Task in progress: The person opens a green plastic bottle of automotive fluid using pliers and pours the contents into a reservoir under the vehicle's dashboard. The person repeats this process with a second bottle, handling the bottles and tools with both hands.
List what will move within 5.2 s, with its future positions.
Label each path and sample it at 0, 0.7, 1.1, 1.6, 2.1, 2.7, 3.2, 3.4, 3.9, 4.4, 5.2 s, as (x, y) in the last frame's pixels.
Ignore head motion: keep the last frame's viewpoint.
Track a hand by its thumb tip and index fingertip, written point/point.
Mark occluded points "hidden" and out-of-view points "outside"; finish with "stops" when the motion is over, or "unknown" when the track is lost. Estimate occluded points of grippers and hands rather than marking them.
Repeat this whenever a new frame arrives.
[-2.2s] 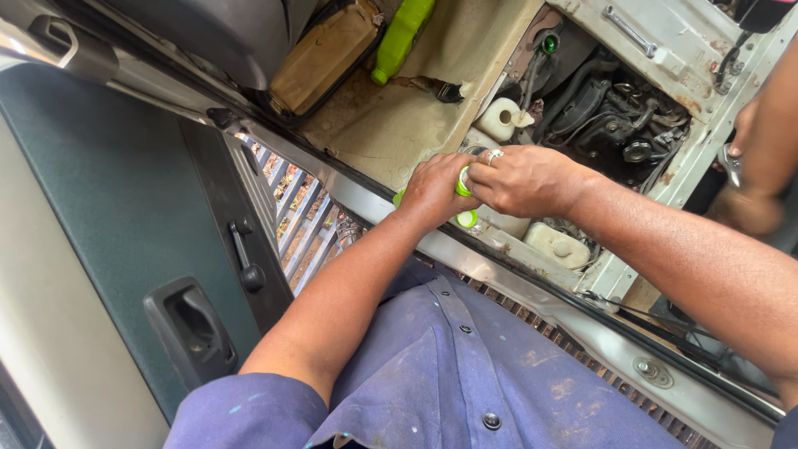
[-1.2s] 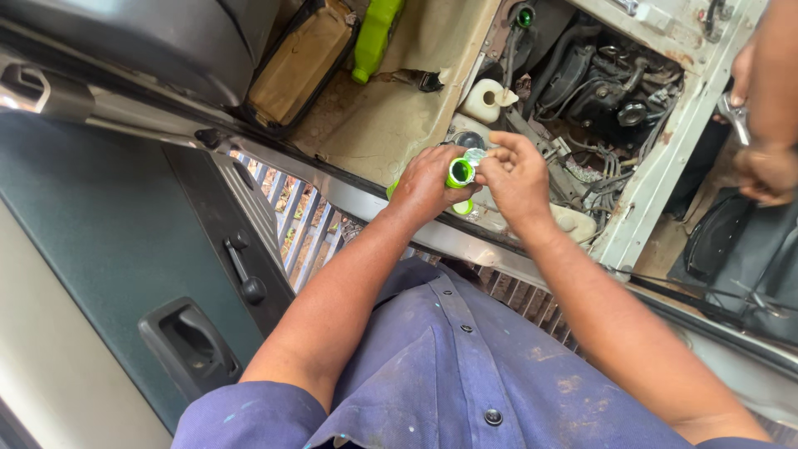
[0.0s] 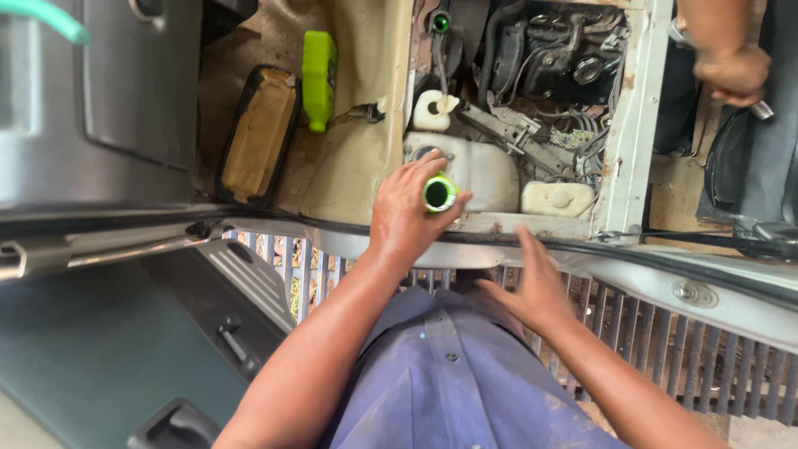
green plastic coolant bottle: (434, 197) (518, 45) (493, 16) (487, 9) stops
left hand: (465, 199)/(442, 163) (562, 14)/outside (363, 136)/(369, 177) (350, 172)/(377, 204) (351, 178)/(374, 208) (353, 176)/(376, 210) (357, 175)/(376, 211) (353, 170)/(375, 209) (351, 173)/(377, 209) (350, 172)/(374, 212) (353, 178)/(376, 216)
right hand: (485, 286)/(526, 228) (498, 57)/(502, 48) (474, 55)/outside (478, 39)/outside (478, 31)/outside (480, 31)/outside stops

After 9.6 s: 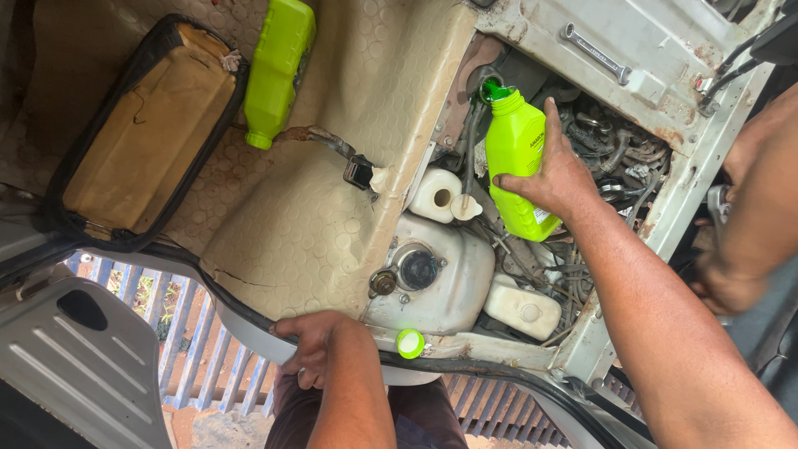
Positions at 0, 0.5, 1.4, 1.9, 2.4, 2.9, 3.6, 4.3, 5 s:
left hand: (273, 326)/(297, 369) (272, 326)/(296, 369) (269, 324)/(292, 365) (268, 323)/(292, 364) (268, 322)/(291, 364) (270, 320)/(287, 366) (268, 320)/(283, 366) (265, 320)/(283, 370) (261, 318)/(288, 353)

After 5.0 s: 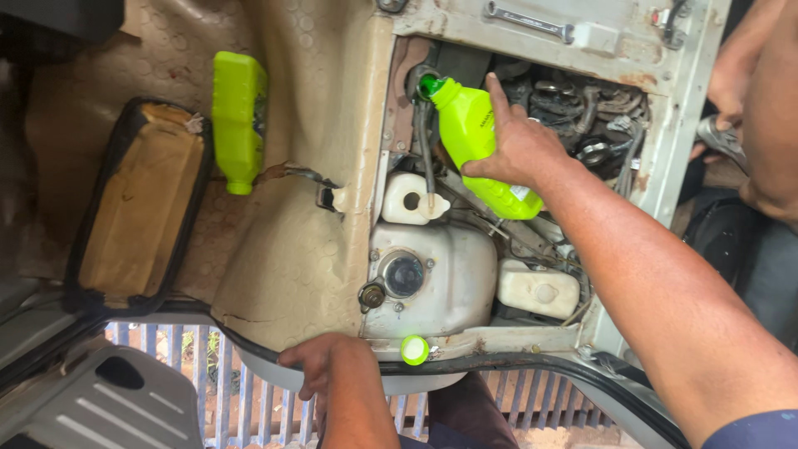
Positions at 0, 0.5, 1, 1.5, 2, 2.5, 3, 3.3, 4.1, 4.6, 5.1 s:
green plastic coolant bottle: (481, 145) (478, 145) (478, 142) (478, 139) (463, 133) (463, 136) (469, 130) (481, 139) (485, 146) (483, 142) (471, 129)
left hand: (280, 363)/(316, 390) (278, 359)/(311, 386) (278, 360)/(312, 395) (279, 359)/(314, 390) (285, 351)/(320, 383) (275, 340)/(310, 364) (276, 366)/(313, 374) (287, 360)/(320, 387) (286, 356)/(319, 388) (285, 354)/(317, 387) (288, 352)/(320, 380)

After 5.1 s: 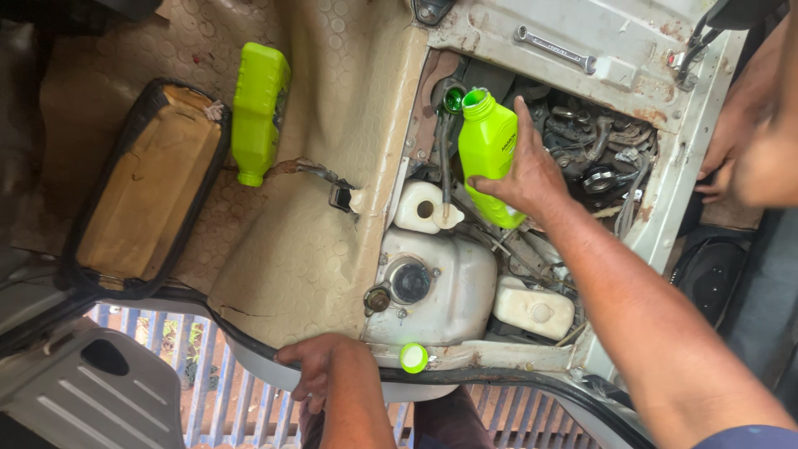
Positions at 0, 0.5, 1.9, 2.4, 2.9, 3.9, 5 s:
green plastic coolant bottle: (490, 155) (500, 183) (473, 220) (460, 217) stops
left hand: (282, 356)/(309, 389) (280, 345)/(303, 380) (410, 160)/(408, 140) (408, 160)/(405, 141) (402, 169)/(406, 156) (408, 201)/(398, 157) (408, 200)/(397, 154)
right hand: (473, 188)/(525, 95) (477, 217)/(557, 130) (467, 254)/(474, 162) (456, 252)/(457, 160) (459, 255)/(458, 162) stops

